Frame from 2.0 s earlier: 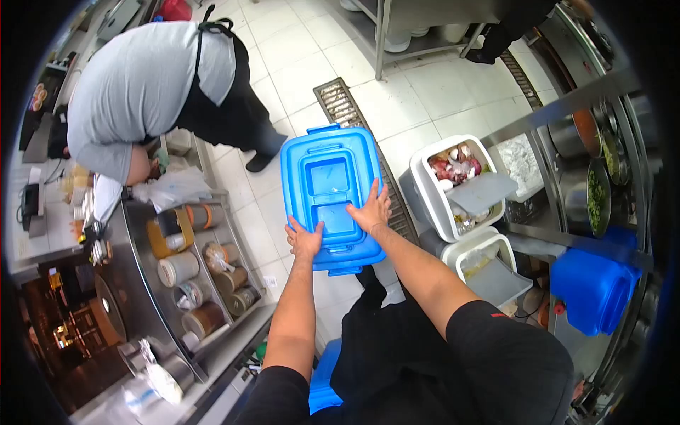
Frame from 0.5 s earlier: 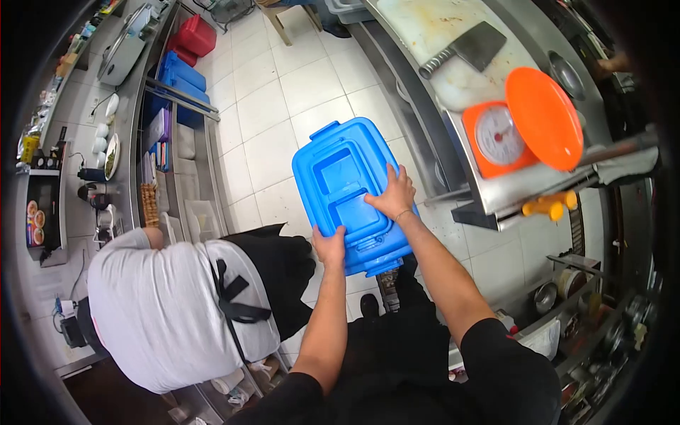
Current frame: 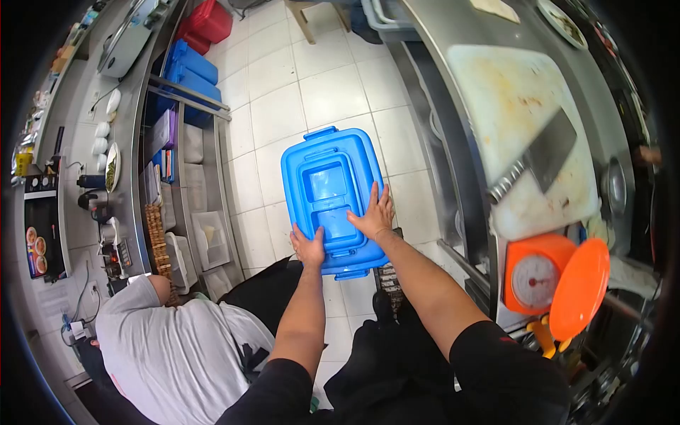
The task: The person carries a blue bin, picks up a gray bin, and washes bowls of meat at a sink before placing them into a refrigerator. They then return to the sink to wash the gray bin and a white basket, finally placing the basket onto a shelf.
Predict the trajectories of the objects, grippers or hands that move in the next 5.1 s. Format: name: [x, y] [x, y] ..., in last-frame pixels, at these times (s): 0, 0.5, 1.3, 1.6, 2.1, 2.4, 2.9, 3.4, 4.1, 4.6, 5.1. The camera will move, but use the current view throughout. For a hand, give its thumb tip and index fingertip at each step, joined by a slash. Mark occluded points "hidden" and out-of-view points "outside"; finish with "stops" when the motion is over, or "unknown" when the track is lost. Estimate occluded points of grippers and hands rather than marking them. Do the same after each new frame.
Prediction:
blue lidded bin: [334, 202] [303, 139] [244, 68] [231, 50] [211, 28] [203, 27] [202, 22] [206, 25] [204, 34] [203, 39] [203, 39]
left hand: [322, 228]/[292, 223] [293, 164]/[262, 161] [236, 77]/[216, 86] [223, 56]/[206, 65] [176, 19]/[171, 18] [163, 34]/[158, 31] [164, 37]/[159, 35] [163, 36]/[157, 36] [162, 36]/[157, 34] [161, 36]/[156, 35] [273, 93]/[284, 103]
right hand: [350, 213]/[379, 182] [307, 134]/[333, 106] [242, 52]/[256, 35] [229, 35]/[241, 21] [210, 17]/[220, 9] [201, 18]/[206, 11] [191, 18]/[189, 16] [196, 21]/[208, 17] [197, 28]/[203, 25] [232, 35]/[222, 41] [231, 34]/[235, 36]

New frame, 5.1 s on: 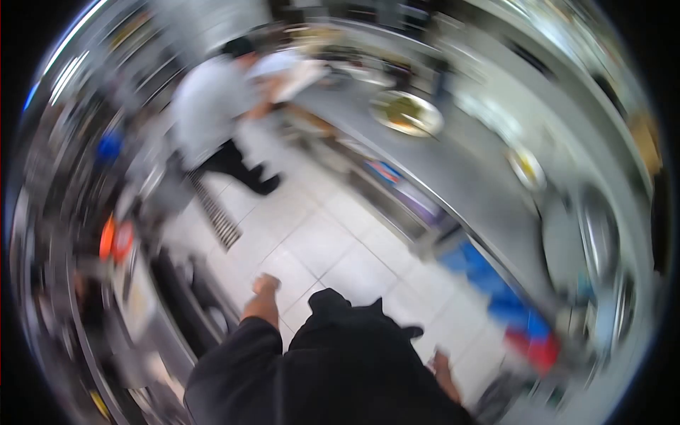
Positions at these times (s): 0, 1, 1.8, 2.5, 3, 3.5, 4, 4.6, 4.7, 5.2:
gray bin with white basket: [242, 386] [242, 386] [242, 386] [241, 366] [254, 371] [246, 329] [179, 254] [118, 175] [113, 172] [123, 152]
left hand: [273, 277]/[264, 273] [227, 302]/[226, 308] [189, 298]/[190, 304] [242, 382]/[253, 379] [261, 369]/[266, 371] [279, 356]/[280, 363] [209, 293]/[208, 299] [121, 219]/[120, 223] [113, 215]/[111, 218] [115, 187]/[114, 188]
right hand: [422, 338]/[423, 339] [311, 212]/[315, 211] [177, 223]/[183, 223] [198, 238]/[200, 236] [213, 267]/[215, 262] [228, 273]/[237, 274] [172, 202]/[173, 210] [133, 134]/[128, 141] [130, 136]/[126, 142] [141, 132]/[139, 134]

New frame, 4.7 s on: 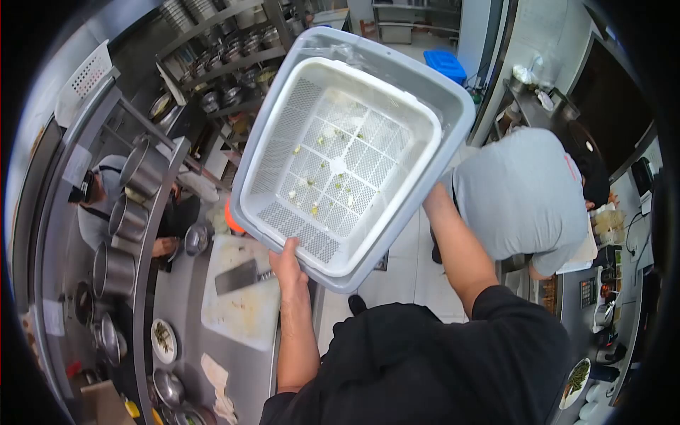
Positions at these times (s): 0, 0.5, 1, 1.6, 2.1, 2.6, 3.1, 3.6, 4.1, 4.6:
gray bin with white basket: [345, 161] [365, 113] [388, 84] [405, 44] [376, 22] [373, 16] [391, 6] [398, 4] stops
clear plastic bag: hidden hidden hidden [459, 100] [441, 60] [432, 68] [428, 29] [423, 1] [405, 3] [407, 2]
left hand: [296, 240]/[286, 228] [316, 149]/[311, 143] [351, 86]/[347, 85] [375, 46]/[372, 46] [361, 25]/[356, 26] [360, 15]/[356, 16] [376, 3]/[374, 4] outside outside outside
right hand: [423, 139]/[404, 133] [417, 114]/[409, 109] [425, 97]/[420, 96] [463, 84]/[461, 85] [443, 44]/[442, 47] [429, 54]/[430, 56] [434, 54]/[435, 56] outside outside outside

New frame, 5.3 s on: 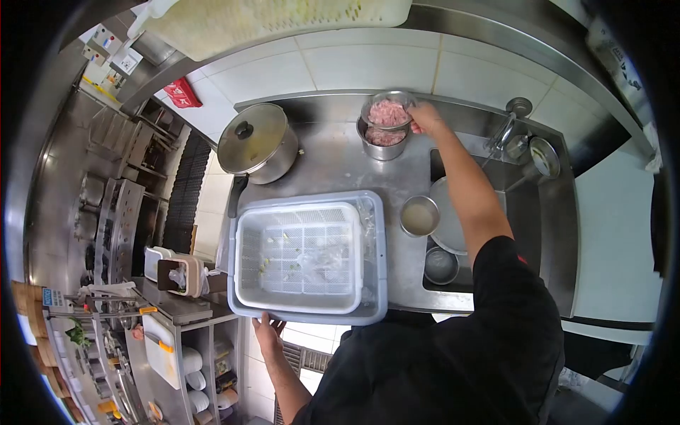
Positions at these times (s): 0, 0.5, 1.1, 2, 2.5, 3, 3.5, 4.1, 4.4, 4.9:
shallow steel bowl of diced meat: [389, 112] [410, 113] [417, 169] [409, 171] stops
round steel mixing bowl: [441, 266] [441, 266] [441, 266] [432, 268] [459, 270] [490, 204] [477, 186] [492, 206] [494, 238] [419, 264]
left hand: [262, 310]/[258, 307] [256, 302]/[253, 299] [254, 297]/[259, 296] [255, 310]/[248, 309] [368, 240]/[357, 226] [487, 197]/[480, 184] [471, 179]/[468, 175] [481, 212]/[488, 194] [469, 251]/[491, 225] [403, 277]/[395, 262]
right hand: [408, 108]/[409, 116] [432, 118]/[431, 123] [431, 168]/[431, 173] [438, 264]/[438, 264] [465, 272]/[463, 275] [504, 199]/[506, 190] [503, 173]/[509, 158] [504, 173]/[503, 176] [435, 146]/[439, 148] [395, 129]/[394, 131]

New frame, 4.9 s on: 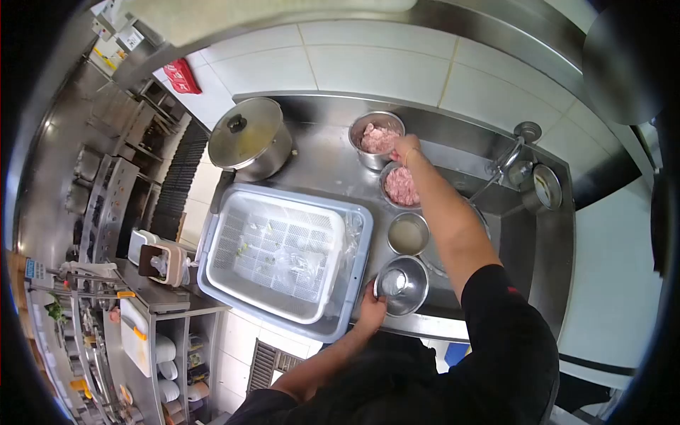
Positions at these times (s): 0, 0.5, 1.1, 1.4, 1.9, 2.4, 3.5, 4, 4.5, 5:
deep steel pot: [377, 139] [416, 150] [474, 232] [490, 224] [468, 208] [454, 199] [418, 223] [349, 228] [323, 240] [325, 241]
round steel mixing bowl: [402, 285] [389, 284] [389, 292] stops
clump of raw meat: [379, 139] [413, 153] [472, 230] [494, 222] [473, 210] [464, 200] [423, 226] [416, 270] [387, 285] [381, 279]
left hand: [383, 297]/[376, 280] [382, 316]/[369, 297] [468, 265]/[470, 251] [484, 264]/[463, 234] [467, 254]/[428, 228] [449, 251]/[399, 230] [414, 261]/[373, 232] [349, 268]/[304, 252] [328, 275]/[287, 264] [326, 275]/[290, 261]
right hand: [394, 139]/[393, 142] [443, 161]/[445, 168] [521, 263]/[527, 258] [508, 234]/[523, 214] [483, 233]/[498, 193] [456, 214]/[468, 176] [436, 241]/[438, 217] [437, 292]/[435, 272] [398, 295]/[400, 287] [392, 286]/[396, 274]

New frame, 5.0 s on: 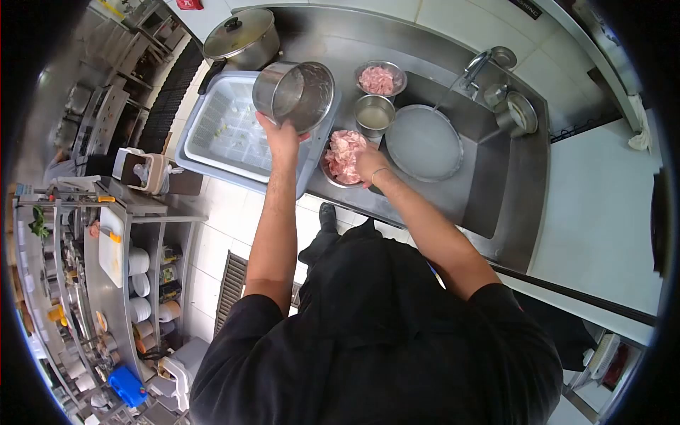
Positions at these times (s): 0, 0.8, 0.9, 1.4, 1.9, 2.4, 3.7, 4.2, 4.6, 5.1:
deep steel pot: [294, 98] [289, 101] [287, 101] [253, 120] [208, 173] [171, 197] [158, 248] [152, 229] [148, 213] [171, 216]
left hand: [289, 119]/[260, 111] [283, 121]/[256, 114] [280, 123]/[255, 116] [249, 148]/[242, 138] [216, 200]/[212, 193] [186, 216]/[188, 206] [160, 256]/[165, 251] unknown
right hand: [355, 159]/[361, 150] [362, 156]/[369, 151] [366, 156]/[372, 153] [453, 74]/[451, 76] [431, 166]/[433, 157] [357, 173]/[363, 172] unknown

